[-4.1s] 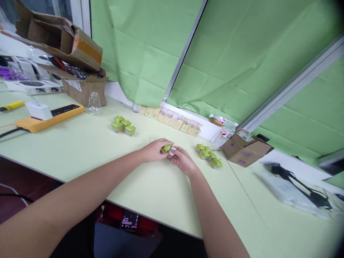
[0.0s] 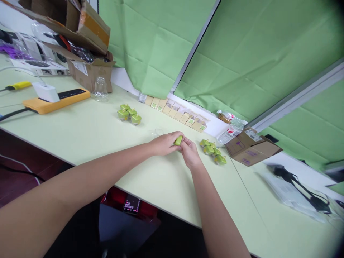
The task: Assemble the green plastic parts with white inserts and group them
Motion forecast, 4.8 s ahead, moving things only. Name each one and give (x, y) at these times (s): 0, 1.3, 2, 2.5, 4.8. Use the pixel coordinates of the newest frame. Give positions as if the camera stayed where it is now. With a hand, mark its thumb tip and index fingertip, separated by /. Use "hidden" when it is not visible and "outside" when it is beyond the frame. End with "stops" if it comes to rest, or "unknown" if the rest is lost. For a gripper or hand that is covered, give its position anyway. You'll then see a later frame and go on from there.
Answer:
green plastic cap: (178, 140) (170, 144) (170, 146) (170, 144) (170, 148)
left hand: (180, 147)/(184, 138) (173, 151)/(176, 142) stops

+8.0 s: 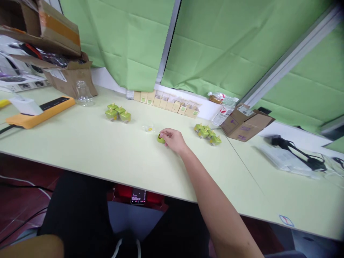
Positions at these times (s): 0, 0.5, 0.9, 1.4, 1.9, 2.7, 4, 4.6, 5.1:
green plastic cap: (161, 139) (164, 136) (168, 132) (165, 129) (165, 132) (164, 135) stops
right hand: (161, 134)/(159, 135) (167, 129)/(167, 131) (170, 126)/(169, 126) (170, 124)/(174, 126) (167, 128)/(170, 128) (167, 133)/(164, 133) (167, 136)/(163, 137) (167, 136)/(165, 139) (166, 133)/(164, 136)

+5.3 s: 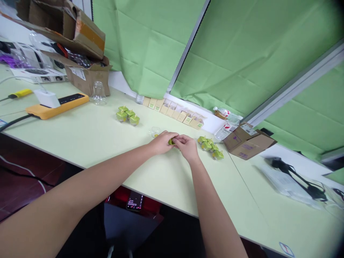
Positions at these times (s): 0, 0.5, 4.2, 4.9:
right hand: (173, 139)/(174, 139) (177, 138)/(176, 138) (112, 249)/(119, 248) (175, 145)/(178, 145)

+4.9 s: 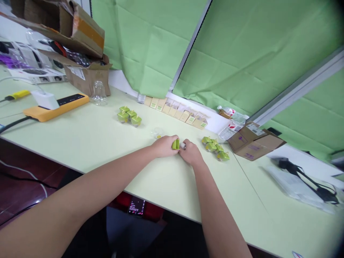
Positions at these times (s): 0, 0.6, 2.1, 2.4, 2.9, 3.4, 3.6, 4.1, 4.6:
white insert: (183, 145) (182, 140) (178, 139) (177, 140) (175, 139) (174, 139) (174, 139) (177, 140) (179, 142)
left hand: (177, 150)/(179, 144) (175, 148)/(176, 141) (174, 145)/(176, 138) (173, 145)/(175, 139) (173, 145)/(174, 139) (173, 145)/(174, 140) (175, 146)/(176, 140) (179, 146)/(179, 140) (181, 149)/(181, 142)
right hand: (179, 147)/(182, 146) (181, 143)/(182, 136) (180, 140)/(180, 136) (178, 141)/(178, 137) (175, 140)/(175, 137) (173, 141)/(174, 138) (174, 140)/(178, 137) (181, 139)/(179, 137) (180, 141)/(174, 143)

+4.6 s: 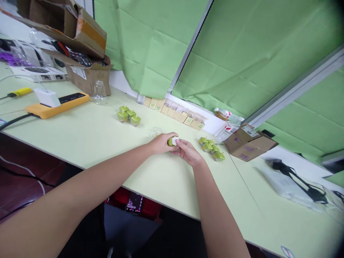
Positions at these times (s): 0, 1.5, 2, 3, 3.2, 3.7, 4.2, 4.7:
green plastic cap: (170, 142) (178, 138) (183, 137) (178, 134) (183, 134) (184, 136) (173, 140) (171, 143)
white insert: (175, 141) (174, 138) (179, 135) (179, 134) (179, 134) (180, 135) hidden hidden
small clear plastic cup: (155, 133) (155, 133) (155, 133) (155, 133) (159, 135) (168, 142) stops
left hand: (177, 148)/(178, 141) (180, 145)/(177, 132) (182, 140)/(182, 134) (177, 136)/(175, 134) (174, 132)/(175, 127) (172, 150)/(173, 136) (170, 153)/(170, 145) (170, 153)/(169, 146)
right hand: (176, 141)/(171, 142) (178, 137)/(175, 139) (187, 135)/(185, 138) (179, 136)/(180, 138) (187, 133)/(189, 136) (189, 133)/(189, 136) (176, 137)/(177, 139) (175, 139)/(175, 141)

